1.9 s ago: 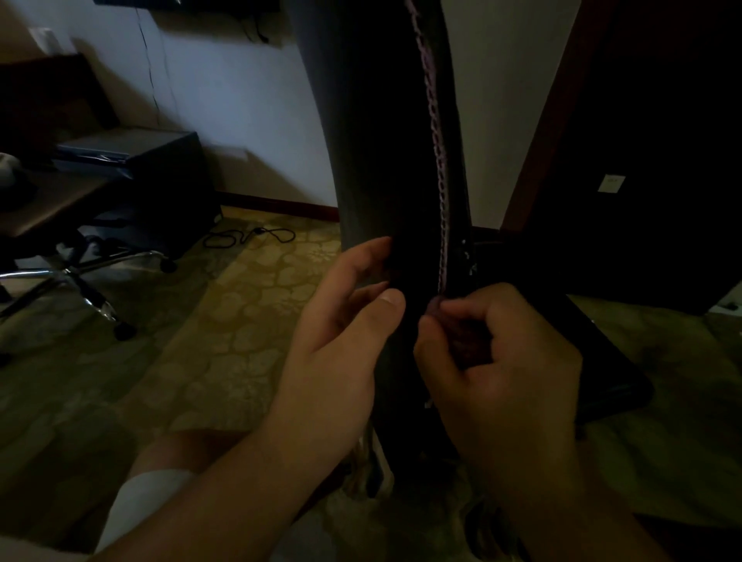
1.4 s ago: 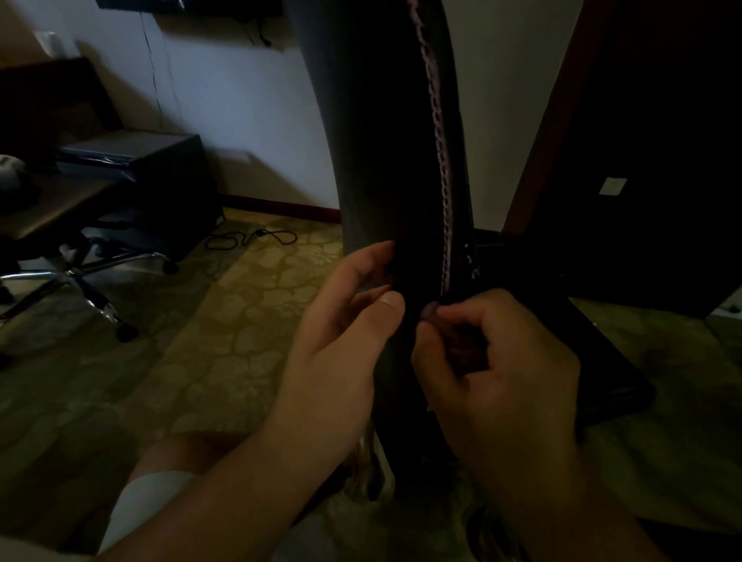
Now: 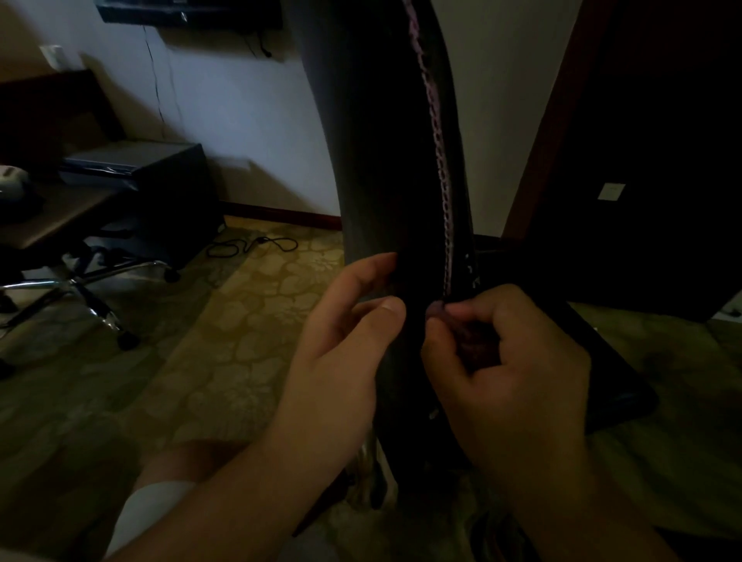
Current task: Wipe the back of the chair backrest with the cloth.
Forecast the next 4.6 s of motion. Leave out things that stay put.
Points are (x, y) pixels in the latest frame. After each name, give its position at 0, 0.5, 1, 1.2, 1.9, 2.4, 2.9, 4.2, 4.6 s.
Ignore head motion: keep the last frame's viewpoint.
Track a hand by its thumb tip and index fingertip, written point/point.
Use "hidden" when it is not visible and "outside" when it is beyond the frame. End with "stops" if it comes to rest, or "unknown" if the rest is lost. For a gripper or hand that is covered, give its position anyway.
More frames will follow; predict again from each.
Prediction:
small purple cloth: (461, 330) (458, 327) (505, 301) (488, 309) (495, 302) (467, 310) (474, 300) (506, 268) (484, 265)
black leather office chair: (415, 273) (413, 275) (418, 274) (417, 271) (420, 263) (415, 250) (417, 249) (420, 249) (415, 245)
left hand: (392, 311)/(409, 262) (405, 306)/(406, 261) (392, 317)/(415, 264) (392, 311)/(407, 254) (395, 296)/(414, 236) (380, 296)/(398, 221) (389, 293)/(407, 214) (390, 291)/(399, 202) (388, 285)/(398, 194)
right hand: (436, 312)/(448, 310) (429, 309)/(441, 307) (467, 283)/(480, 279) (451, 291)/(462, 290) (456, 287)/(467, 279) (437, 300)/(448, 292) (434, 288)/(446, 277) (463, 250)/(477, 246) (443, 253)/(461, 242)

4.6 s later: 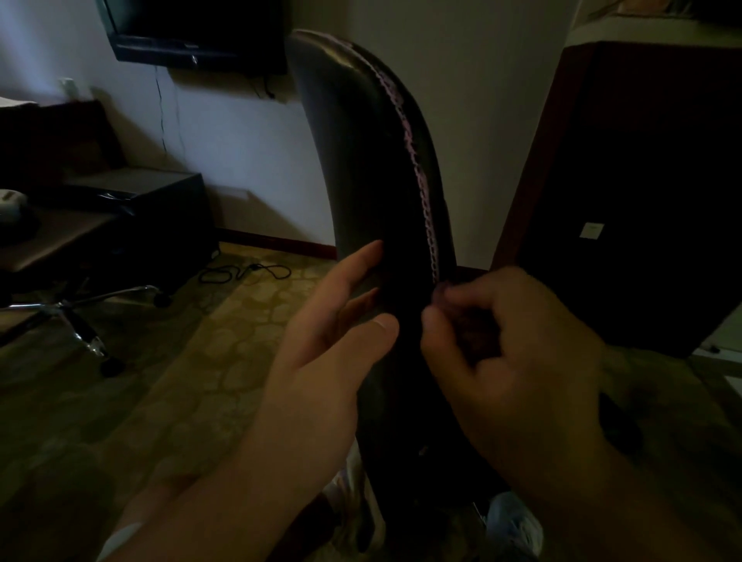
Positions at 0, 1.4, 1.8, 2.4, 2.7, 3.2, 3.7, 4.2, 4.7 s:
small purple cloth: (466, 315) hidden hidden (475, 273) (467, 272) (456, 268) (490, 229) (499, 229) (492, 214)
black leather office chair: (406, 295) (401, 268) (409, 267) (406, 274) (397, 276) (394, 269) (404, 268) (413, 269) (404, 260)
left hand: (382, 331)/(392, 249) (386, 288)/(372, 199) (395, 287)/(382, 202) (383, 291)/(391, 200) (402, 275)/(380, 187) (373, 266)/(379, 168) (396, 260)/(379, 167) (393, 256)/(395, 160) (383, 230)/(397, 152)

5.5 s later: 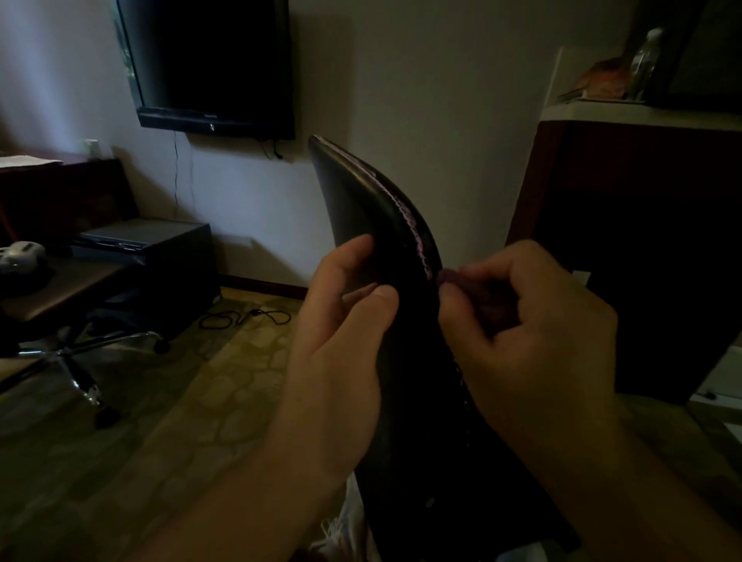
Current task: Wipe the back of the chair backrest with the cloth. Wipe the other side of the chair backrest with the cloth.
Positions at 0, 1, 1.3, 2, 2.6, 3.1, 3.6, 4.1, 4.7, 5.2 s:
small purple cloth: (481, 298) (473, 269) (474, 247) (455, 234) (479, 284) (402, 284) (410, 354) (413, 349) (437, 373) (538, 476)
black leather office chair: (417, 359) (409, 355) (410, 351) (408, 349) (415, 353) (395, 378) (388, 372) (387, 343) (407, 333) (456, 367)
left hand: (397, 301)/(393, 241) (366, 293)/(389, 235) (369, 292)/(390, 229) (372, 292)/(392, 232) (393, 316)/(399, 261) (397, 408)/(380, 345) (397, 441)/(379, 374) (381, 388)/(362, 325) (389, 376)/(374, 330) (505, 512)/(503, 471)
right hand: (432, 288)/(448, 284) (424, 254)/(438, 249) (430, 235)/(441, 226) (413, 214)/(414, 215) (443, 269)/(441, 270) (377, 275)/(375, 260) (399, 349)/(396, 343) (404, 349)/(404, 334) (429, 365)/(430, 353) (528, 474)/(530, 458)

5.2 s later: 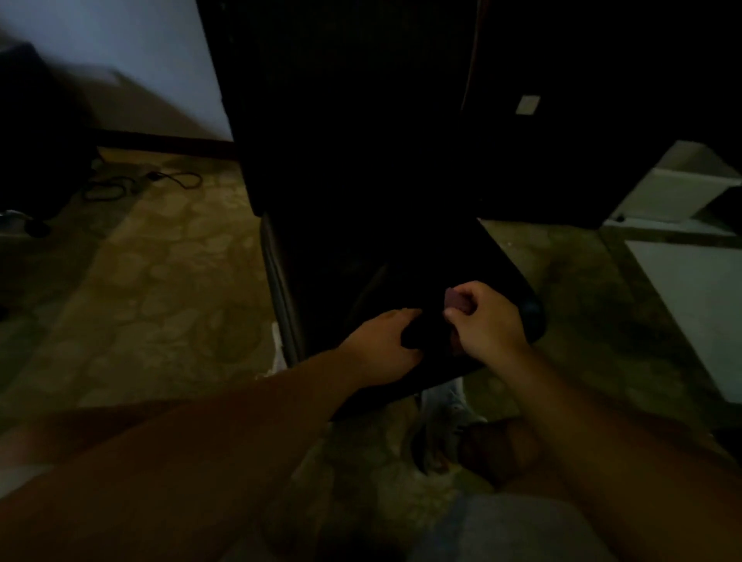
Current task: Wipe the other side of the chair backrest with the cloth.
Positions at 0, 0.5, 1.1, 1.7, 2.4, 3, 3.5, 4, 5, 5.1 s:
small purple cloth: (457, 308) (499, 335) (500, 340) (569, 353) (563, 368) (554, 354) (548, 349) (541, 351) (558, 352) (545, 358)
black leather office chair: (371, 203) (396, 220) (427, 232) (458, 234) (461, 251) (466, 247) stops
left hand: (420, 345)/(422, 309) (409, 370)/(415, 319) (378, 335)/(394, 288) (482, 334)/(493, 294) (454, 343)/(491, 294) stops
right hand: (446, 308)/(451, 292) (493, 330)/(498, 316) (501, 322)/(501, 314) (572, 347)/(565, 345) (562, 346)/(558, 359) (551, 335)/(558, 341) (546, 336)/(550, 334) (539, 338)/(534, 346) (556, 337)/(549, 351) (544, 343)/(539, 359)

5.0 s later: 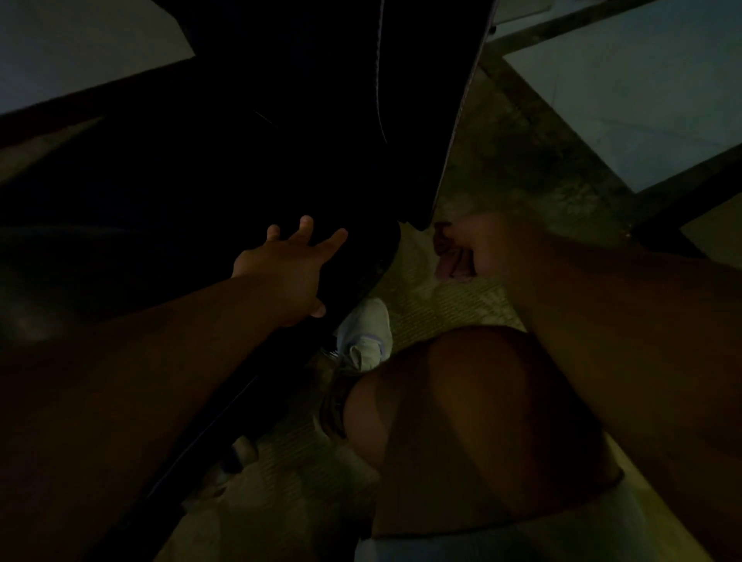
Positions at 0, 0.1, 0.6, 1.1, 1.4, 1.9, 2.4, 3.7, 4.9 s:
small purple cloth: (452, 255) (441, 268) (424, 259) (430, 257) (434, 257) (436, 259) (441, 256) (449, 256) (425, 284)
left hand: (318, 313)/(340, 224) (318, 313)/(340, 224) (319, 311)/(339, 222) (320, 310)/(339, 223) (319, 312)/(339, 224) (318, 312)/(338, 226) (315, 313)/(337, 227) (313, 312)/(330, 232) (295, 333)/(322, 256)
right hand: (444, 235)/(441, 259) (434, 248)/(433, 273) (424, 239)/(429, 246) (427, 237)/(428, 240) (432, 236)/(431, 240) (432, 237)/(433, 243) (435, 234)/(432, 244) (450, 227)/(437, 237) (436, 270)/(413, 274)

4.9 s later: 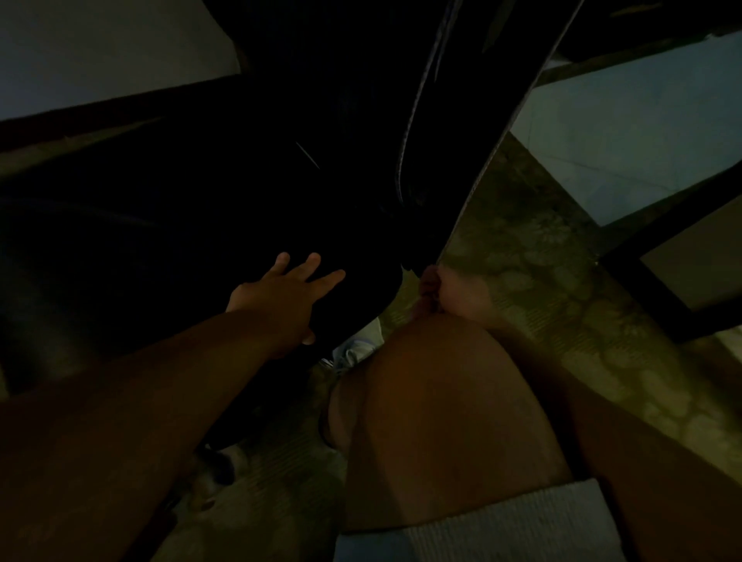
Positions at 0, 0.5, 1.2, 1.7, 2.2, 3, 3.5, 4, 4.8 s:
small purple cloth: (429, 290) (424, 292) (433, 298) (431, 318) (427, 335) (428, 333) (424, 333) (432, 329) (426, 351)
left hand: (308, 332)/(336, 261) (303, 337)/(334, 267) (318, 345)/(331, 274) (339, 344)/(340, 278) (336, 298)/(327, 269) (364, 296)/(348, 282) (355, 326)/(357, 278) (354, 324)/(356, 282) (371, 313)/(345, 296)
right hand: (439, 277)/(418, 280) (433, 287)/(431, 285) (435, 294)/(440, 292) (426, 311)/(423, 319) (436, 302)/(420, 308) (434, 303)/(421, 316) (439, 294)/(419, 303) (450, 292)/(428, 303) (442, 310)/(418, 321)

